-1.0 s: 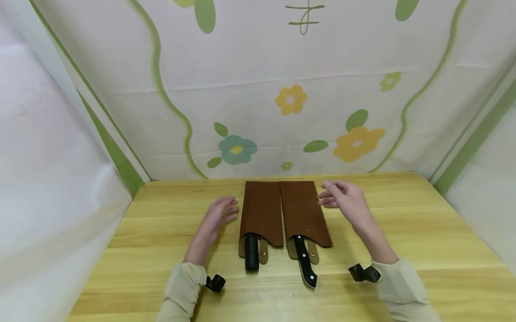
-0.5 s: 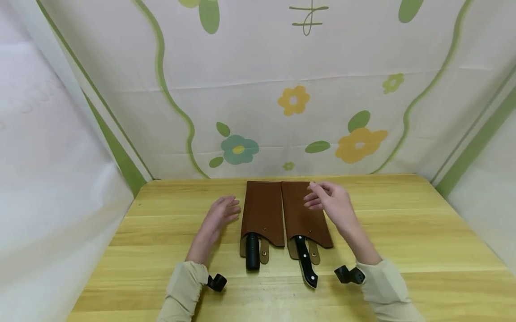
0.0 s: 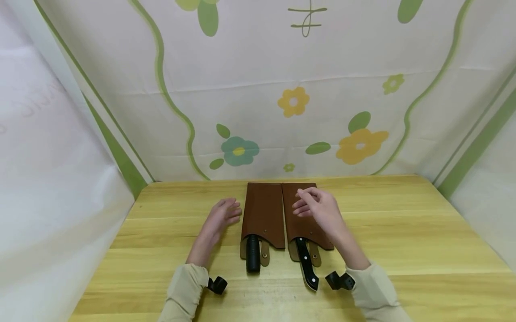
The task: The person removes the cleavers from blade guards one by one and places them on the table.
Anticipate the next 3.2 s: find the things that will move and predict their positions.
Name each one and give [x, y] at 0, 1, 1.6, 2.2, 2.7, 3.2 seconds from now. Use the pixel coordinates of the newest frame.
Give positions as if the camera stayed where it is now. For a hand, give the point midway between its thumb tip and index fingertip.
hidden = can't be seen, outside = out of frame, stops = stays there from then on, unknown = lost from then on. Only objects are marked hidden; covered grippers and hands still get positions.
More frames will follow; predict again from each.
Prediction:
right hand: [297, 195] [270, 220] [263, 228] [258, 238] [255, 245] [252, 250]

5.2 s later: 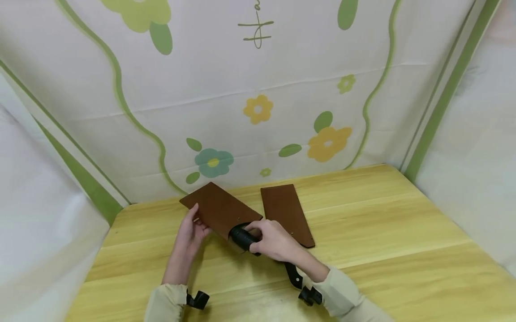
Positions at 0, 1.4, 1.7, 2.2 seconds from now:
brown leather blade guard: [220, 210] [209, 196] [209, 195] [218, 195]
black-bladed cleaver with round handle: [239, 236] [250, 207] [252, 203] [260, 201]
right hand: [246, 243] [266, 204] [269, 200] [273, 197]

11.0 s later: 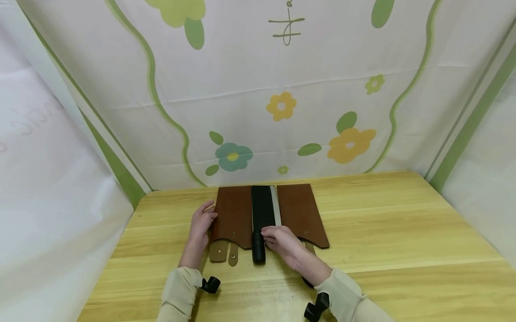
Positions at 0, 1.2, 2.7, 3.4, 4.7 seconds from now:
black-bladed cleaver with round handle: [264, 216] [262, 203] stops
left hand: [213, 209] [239, 190] [275, 195] [279, 196] [279, 199]
right hand: [261, 233] [296, 202] [315, 213] [316, 216] [315, 220]

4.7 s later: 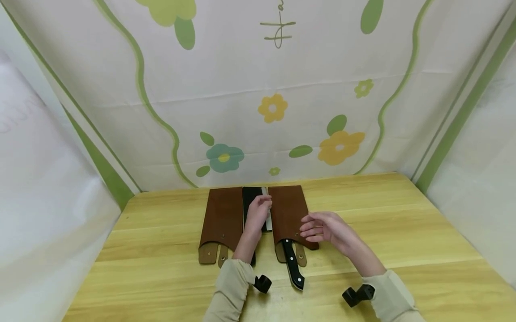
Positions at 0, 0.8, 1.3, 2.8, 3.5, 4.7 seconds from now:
brown leather blade guard: [289, 214] [289, 214] [289, 214] [300, 212] [302, 210] [285, 194]
silver cleaver with riveted black handle: [291, 258] [291, 258] [291, 258] [286, 254] [287, 253] [291, 238]
left hand: [270, 200] [274, 203] [273, 203] [278, 206] [287, 214] [270, 197]
right hand: [305, 221] [297, 233] [293, 241] [290, 251] [290, 254] [291, 248]

